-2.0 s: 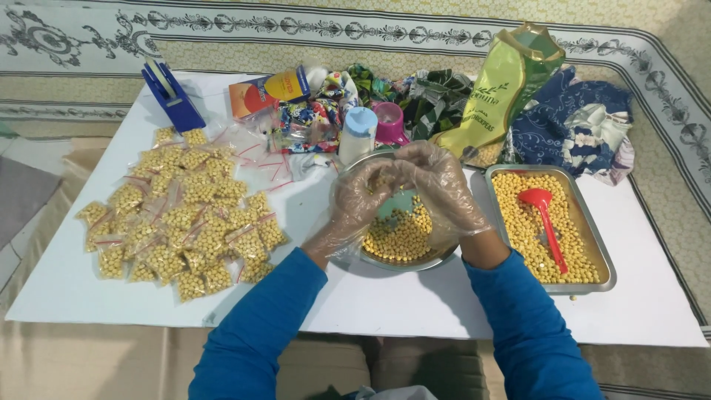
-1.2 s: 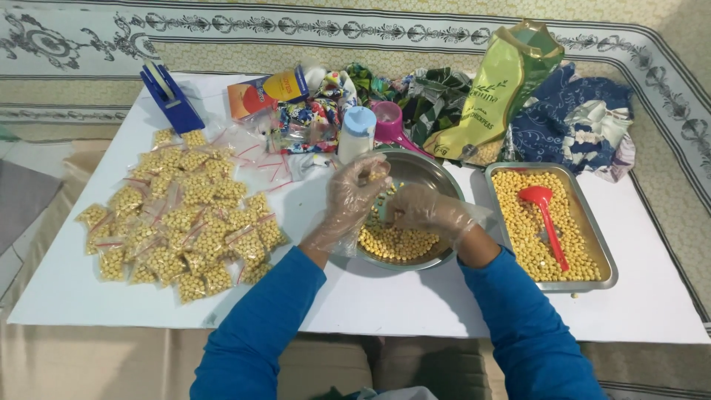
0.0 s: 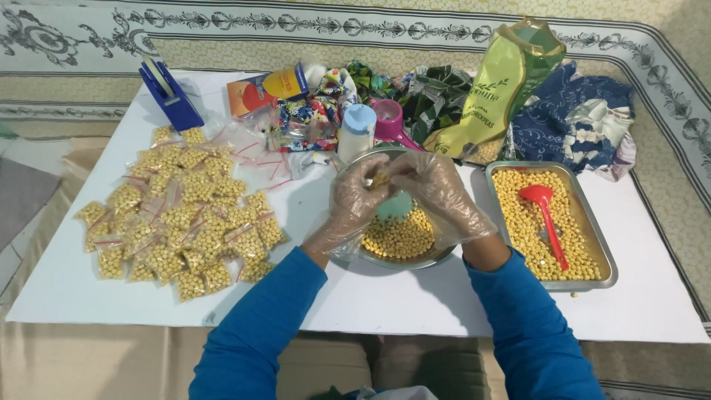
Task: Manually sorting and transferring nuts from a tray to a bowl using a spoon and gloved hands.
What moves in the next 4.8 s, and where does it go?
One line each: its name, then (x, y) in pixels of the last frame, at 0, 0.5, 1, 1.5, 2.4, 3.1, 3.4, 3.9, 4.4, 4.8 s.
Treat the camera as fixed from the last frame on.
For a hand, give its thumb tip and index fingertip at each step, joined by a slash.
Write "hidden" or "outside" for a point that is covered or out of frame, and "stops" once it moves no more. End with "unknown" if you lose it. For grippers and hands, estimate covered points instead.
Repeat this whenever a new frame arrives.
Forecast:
small clear zip bag of chickpeas: (381, 180) (389, 183) (390, 185) (375, 197) (214, 220) hidden hidden hidden hidden hidden
left hand: (398, 185)/(385, 157) (386, 169)/(386, 164) (383, 166)/(387, 166) (366, 176)/(371, 177) (195, 215)/(194, 218) (194, 210)/(173, 191) (211, 183)/(199, 164) (273, 175)/(275, 171) (267, 158)/(269, 159) (266, 159)/(265, 158)
right hand: (390, 182)/(382, 174) (395, 175)/(392, 158) (396, 171)/(392, 169) (382, 177)/(378, 176) (215, 196)/(219, 196) (181, 203)/(191, 192) (219, 161)/(253, 150) (270, 174)/(269, 164) (271, 161)/(268, 157) (272, 162)/(271, 158)

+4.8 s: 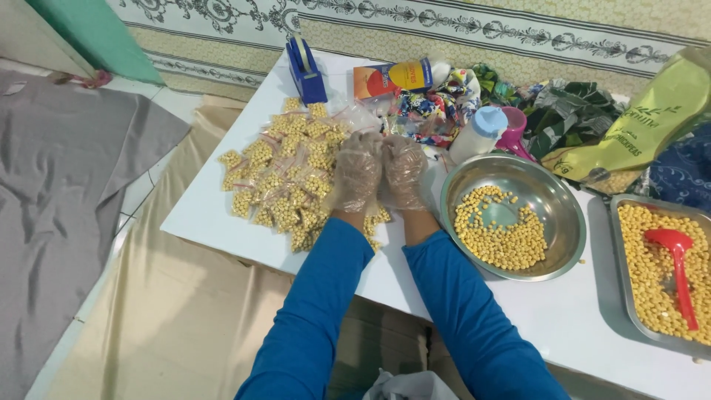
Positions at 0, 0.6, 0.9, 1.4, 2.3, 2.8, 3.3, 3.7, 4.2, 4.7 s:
small clear zip bag: hidden hidden hidden (383, 146) (513, 159) (543, 183) (549, 193) (549, 202) (536, 203) (517, 187)
left hand: (380, 144)/(378, 143) (380, 146)/(379, 145) (372, 151)/(368, 154) (375, 151)/(369, 145) (533, 169)/(520, 131) (539, 207)/(553, 162) (538, 216)/(554, 171) (552, 217)/(551, 183) (541, 214)/(549, 180) (547, 193)/(532, 162)
right hand: (383, 148)/(382, 144) (381, 150)/(384, 155) (388, 171)/(384, 164) (373, 147)/(390, 151) (509, 162)/(510, 165) (546, 184)/(544, 187) (553, 199)/(544, 191) (547, 199)/(550, 195) (546, 202)/(548, 189) (524, 248)/(535, 228)

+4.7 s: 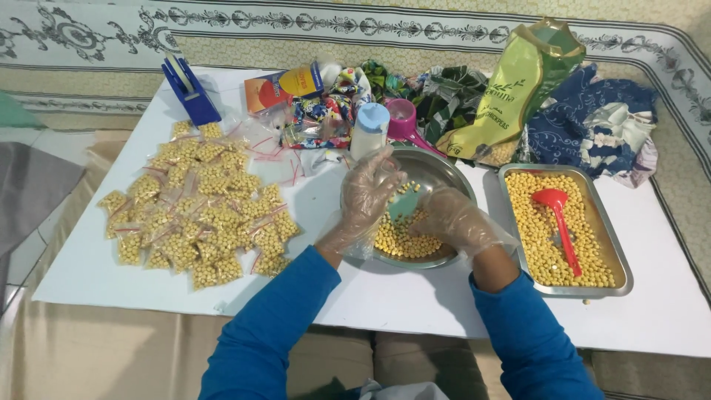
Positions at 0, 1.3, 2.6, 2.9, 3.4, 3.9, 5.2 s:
small clear zip bag: (386, 176) (402, 193) (403, 188) (402, 190) (382, 168) (391, 175) (378, 170)
left hand: (410, 177)/(395, 150) (418, 205)/(413, 176) (411, 199)/(413, 176) (414, 201)/(415, 178) (390, 164)/(383, 144) (398, 173)/(396, 157) (390, 159)/(377, 145)
right hand: (409, 229)/(418, 209) (411, 188)/(402, 173) (414, 185)/(408, 173) (408, 184)/(402, 171) (396, 220)/(394, 199) (412, 219)/(402, 210) (390, 228)/(379, 206)

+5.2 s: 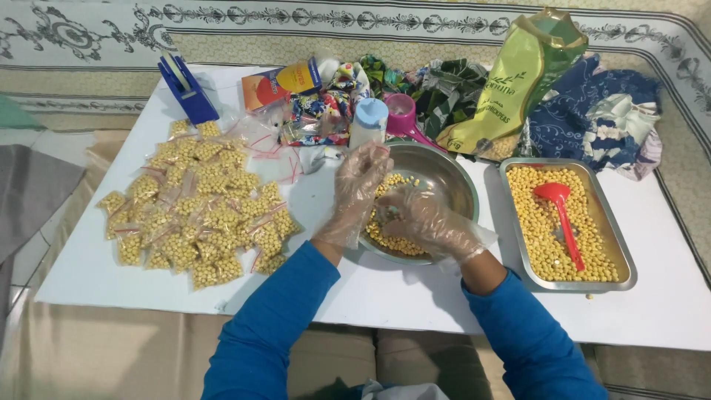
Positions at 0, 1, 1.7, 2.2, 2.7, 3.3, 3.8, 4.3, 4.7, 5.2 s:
small clear zip bag: (375, 166) (398, 183) (397, 178) (401, 181) (397, 183) (386, 177) (398, 188) (401, 188) (386, 177) (399, 188)
left hand: (388, 155)/(375, 140) (417, 197)/(408, 165) (415, 184)/(405, 150) (424, 193)/(413, 152) (423, 183)/(408, 157) (412, 174)/(402, 158) (416, 182)/(411, 176) (426, 189)/(413, 179) (408, 176)/(399, 158) (411, 187)/(409, 177)
right hand: (388, 224)/(377, 202) (415, 181)/(408, 169) (411, 177)/(406, 170) (422, 177)/(412, 169) (401, 176)/(397, 167) (408, 228)/(401, 223) (415, 182)/(411, 170) (423, 178)/(410, 163) (402, 231)/(402, 219) (420, 181)/(411, 170)

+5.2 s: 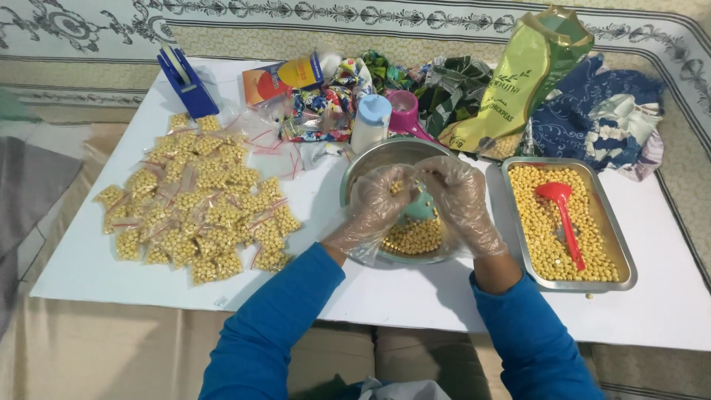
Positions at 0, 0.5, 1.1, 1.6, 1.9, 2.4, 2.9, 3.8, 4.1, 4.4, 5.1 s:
small clear zip bag: (399, 186) (396, 180) (410, 182) (406, 189) (382, 202) (244, 229) (180, 209) hidden hidden hidden hidden
left hand: (411, 185)/(410, 175) (411, 182)/(407, 161) (410, 170)/(408, 165) (408, 172)/(403, 169) (382, 185)/(375, 186) (235, 212)/(235, 216) (159, 188)/(164, 190) (140, 172)/(123, 154) (255, 152)/(253, 136) (275, 144)/(273, 136) (272, 142)/(260, 144)
right hand: (421, 179)/(412, 168) (424, 173)/(414, 163) (421, 173)/(418, 159) (417, 175)/(413, 177) (391, 184)/(388, 187) (247, 208)/(246, 207) (178, 185)/(176, 187) (212, 173)/(206, 159) (271, 144)/(280, 142) (277, 169)/(282, 152) (286, 147)/(291, 131)

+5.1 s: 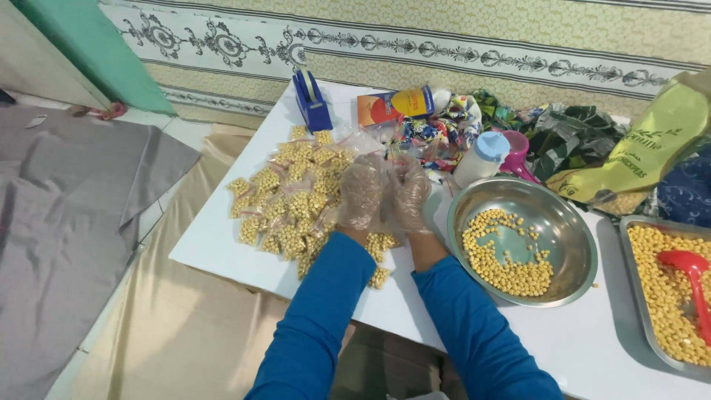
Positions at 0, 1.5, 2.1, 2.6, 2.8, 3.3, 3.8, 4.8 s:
small empty clear zip bag: (388, 162) (511, 214) (525, 210) (525, 205) (517, 209) (522, 226) stops
left hand: (377, 166)/(367, 166) (520, 231)/(524, 192) (533, 226)/(523, 179) (512, 208)/(512, 210) (509, 211)/(506, 211) (522, 212)/(509, 211) (518, 217)/(515, 217) (519, 224)/(514, 226)
right hand: (391, 173)/(399, 158) (513, 211)/(513, 208) (537, 217)/(534, 216) (531, 213)/(535, 212) (524, 219)/(529, 206) (520, 225)/(522, 213) (526, 225)/(522, 223) (523, 230)/(524, 227)

